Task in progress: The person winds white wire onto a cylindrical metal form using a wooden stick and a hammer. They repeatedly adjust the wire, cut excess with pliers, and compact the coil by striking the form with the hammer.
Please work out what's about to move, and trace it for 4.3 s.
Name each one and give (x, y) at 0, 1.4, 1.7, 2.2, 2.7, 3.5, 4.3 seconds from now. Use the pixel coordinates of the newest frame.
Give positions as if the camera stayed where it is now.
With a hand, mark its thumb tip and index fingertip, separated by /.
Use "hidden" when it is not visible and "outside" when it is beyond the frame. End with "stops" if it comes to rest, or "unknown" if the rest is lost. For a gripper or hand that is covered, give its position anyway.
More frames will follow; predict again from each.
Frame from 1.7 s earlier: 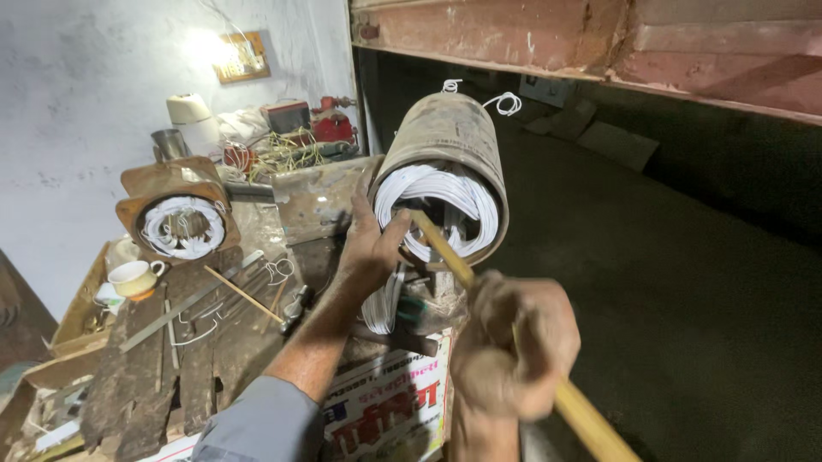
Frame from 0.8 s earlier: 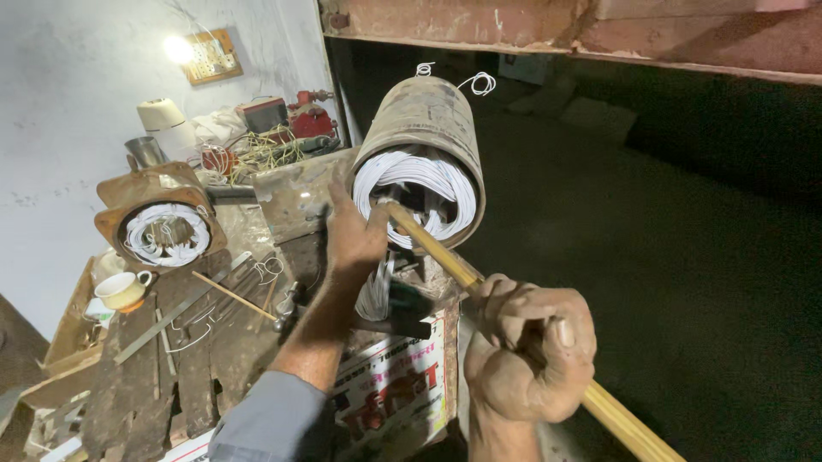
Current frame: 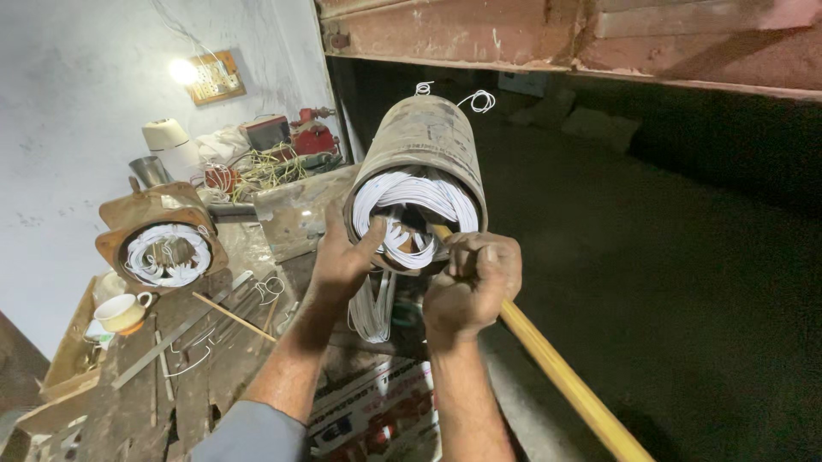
long flat wooden stick: (529, 336) (464, 364) (485, 362) (443, 399) (483, 362) (550, 379) (708, 224)
left hand: (379, 220)/(337, 198) (364, 233)/(313, 197) (353, 220)/(318, 190) (369, 220)/(315, 180) (354, 211)/(309, 178) (360, 200)/(319, 174) (465, 264)/(449, 236)
right hand: (490, 253)/(474, 252) (435, 277)/(426, 266) (446, 266)/(432, 264) (499, 438)/(471, 428) (456, 287)/(438, 270) (598, 418)/(561, 377) (590, 154)/(544, 179)

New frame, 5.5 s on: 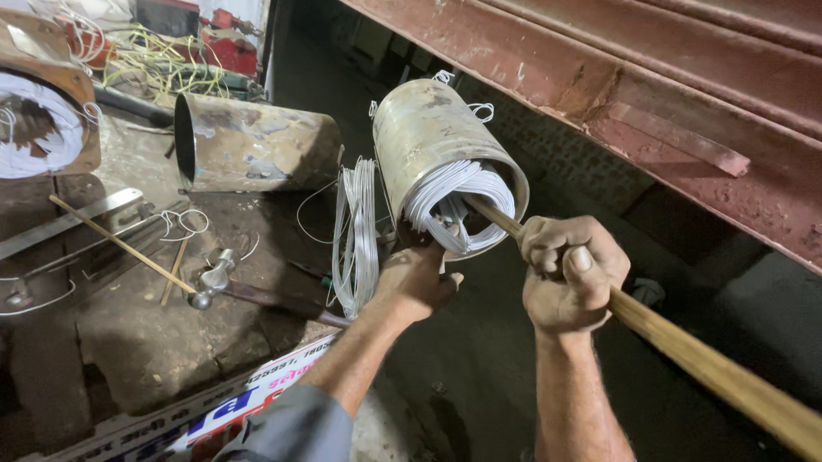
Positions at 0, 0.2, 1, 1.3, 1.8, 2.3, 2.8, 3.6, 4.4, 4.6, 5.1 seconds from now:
long flat wooden stick: (623, 305) (616, 286) (578, 277) (550, 293) (582, 251) (585, 233) (549, 293) (563, 283) (571, 271) (574, 263) (580, 286)
left hand: (458, 278)/(442, 249) (454, 287)/(441, 246) (522, 282)/(518, 216) (533, 324)/(542, 262) (433, 214)/(416, 160) (416, 229)/(393, 148) (423, 219)/(397, 149) (421, 223)/(393, 151) (424, 217)/(396, 153) (419, 215)/(393, 152) (417, 216)/(388, 152)
right hand: (578, 255)/(546, 250) (568, 229)/(531, 232) (563, 233)/(535, 252) (603, 305)/(566, 309) (546, 207)/(523, 209) (511, 173)/(493, 191) (565, 288)/(540, 308) (487, 211)/(475, 220) (643, 331)/(600, 323) (634, 302)/(594, 303) (644, 344)/(626, 325)

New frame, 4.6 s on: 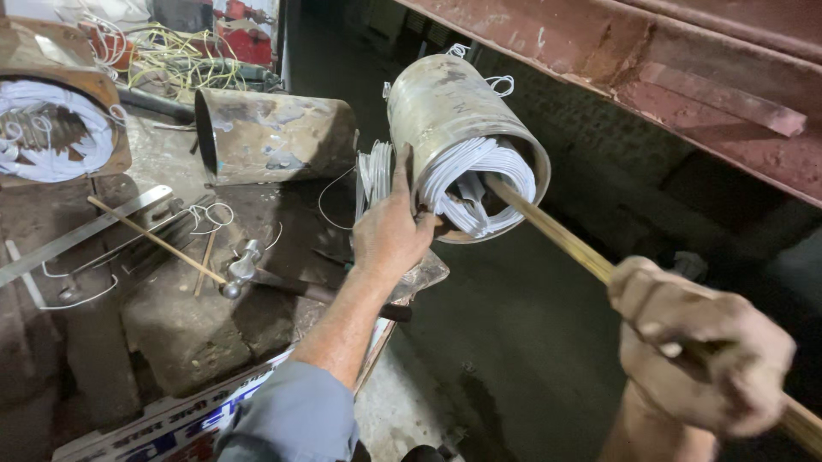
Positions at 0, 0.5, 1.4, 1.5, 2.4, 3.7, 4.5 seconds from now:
long flat wooden stick: (629, 287) (632, 307) (342, 291) (309, 280) (365, 236) stops
left hand: (431, 215)/(396, 142) (429, 215)/(391, 142) (384, 404)/(385, 401) (351, 387)/(351, 382) (322, 242)/(320, 214) (455, 261)/(468, 230) (488, 256)/(444, 238)
right hand: (721, 343)/(657, 337) (729, 388)/(699, 356) (349, 362)/(345, 366) (359, 369)/(354, 368) (467, 369)/(465, 365) (489, 264)/(492, 252) (483, 252)/(479, 239)

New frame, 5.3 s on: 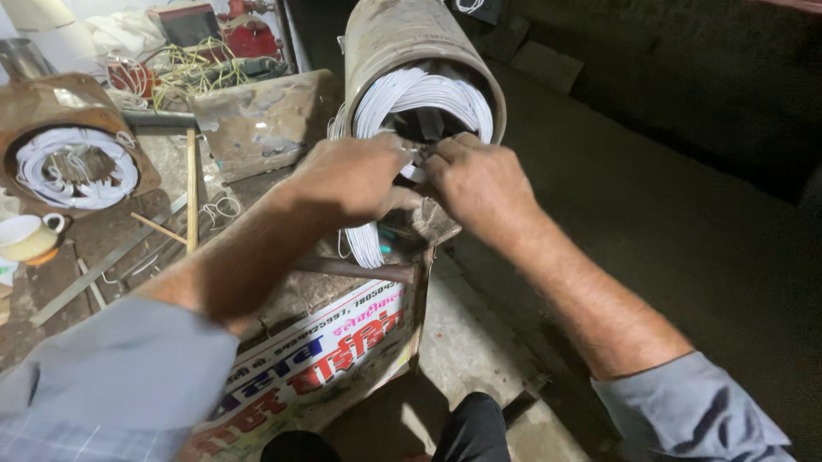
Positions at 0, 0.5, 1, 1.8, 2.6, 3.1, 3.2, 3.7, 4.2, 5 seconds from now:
left hand: (417, 205)/(398, 164) (427, 189)/(390, 169) (423, 187)/(399, 165) (415, 192)/(401, 162) (421, 185)/(414, 144) (406, 139)/(331, 98) (409, 138)/(341, 97) (411, 146)/(348, 109) (406, 138)/(349, 99) (400, 131)/(375, 81)
right hand: (427, 178)/(429, 163) (412, 180)/(408, 166) (422, 181)/(413, 149) (408, 181)/(415, 148) (430, 177)/(422, 146) (693, 248)/(686, 234) (695, 248)/(679, 234) (589, 212)/(538, 188) (566, 267)/(533, 260) (438, 372)/(446, 378)

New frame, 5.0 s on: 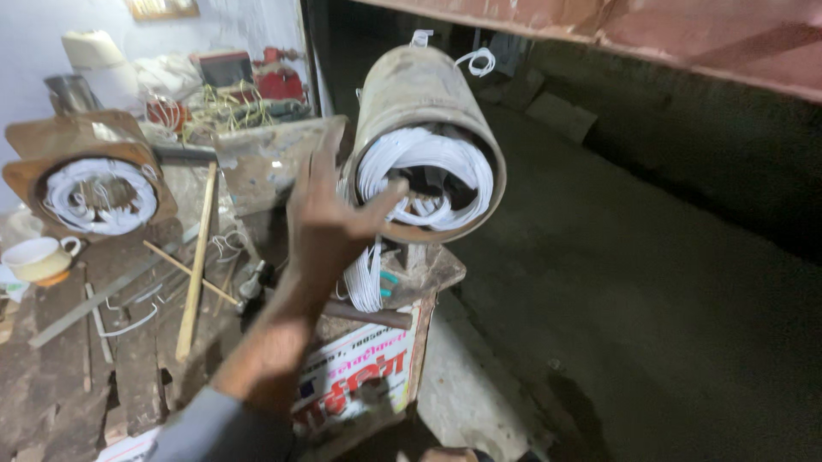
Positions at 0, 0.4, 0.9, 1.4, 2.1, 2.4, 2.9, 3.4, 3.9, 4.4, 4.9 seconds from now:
grey metal cylinder with white windings: (425, 144) (425, 154) (427, 150) (436, 141) (436, 138) (438, 121) (431, 123) stops
loose coil of white wire: (363, 263) (363, 263) (350, 233) (363, 228) (408, 238) (435, 234) (441, 236) (441, 236) (441, 236) (437, 240) (443, 231)
ball-peen hammer: (327, 308) (327, 308) (327, 308) (327, 308) (328, 298) (290, 300) (263, 295) (247, 281) stops
teal-handled pliers: (385, 281) (385, 281) (385, 281) (344, 268) (299, 244) stops
thin wooden rod: (193, 272) (193, 272) (193, 272) (193, 272) (193, 272) (141, 261) (111, 250) stops
left hand: (393, 193)/(367, 144) (380, 184)/(358, 124) (300, 219)/(299, 227) (345, 255)/(348, 252) (331, 311)/(334, 280) (290, 308)/(293, 296) (267, 279)/(285, 254) (299, 215)/(297, 204) (312, 234)/(313, 208) (317, 216)/(314, 180) (361, 52)/(325, 2)
right hand: (425, 445)/(433, 453) (465, 397)/(478, 385) (349, 182)/(387, 105) (385, 183)/(415, 122) (459, 155)/(498, 88) (482, 131)/(509, 82) (414, 287)/(432, 249) (428, 297)/(429, 286) (395, 343)/(391, 320) (464, 203)/(471, 207) (479, 283)/(500, 241)

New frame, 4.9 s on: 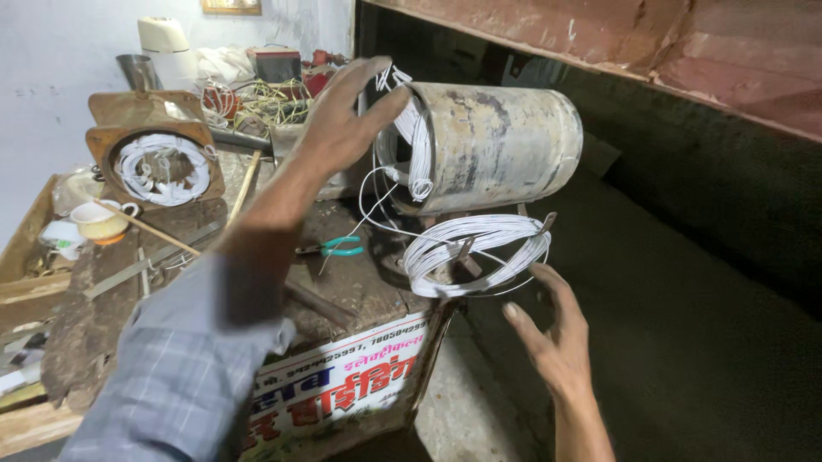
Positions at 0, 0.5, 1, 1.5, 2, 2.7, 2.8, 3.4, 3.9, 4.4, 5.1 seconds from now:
loose coil of white wire: (477, 254) (483, 253) (515, 250) stops
left hand: (435, 80)/(404, 29) (477, 117)/(427, 80) (494, 141)/(475, 113) (471, 225)/(473, 202) (444, 271)/(455, 256) (479, 197)/(481, 183) (477, 201)/(478, 201) (502, 189)/(489, 196) (485, 229)/(493, 218) (459, 251)/(471, 242) (493, 203)/(477, 181)
right hand: (507, 311)/(531, 272) (605, 409)/(606, 393) (565, 360)/(565, 353) (525, 257)/(537, 255) (489, 252)/(504, 258) (495, 255)/(502, 270) (490, 244)/(497, 258) (495, 262)/(497, 281) (511, 221)/(521, 220) (482, 217)/(489, 228) (507, 253)/(510, 246)

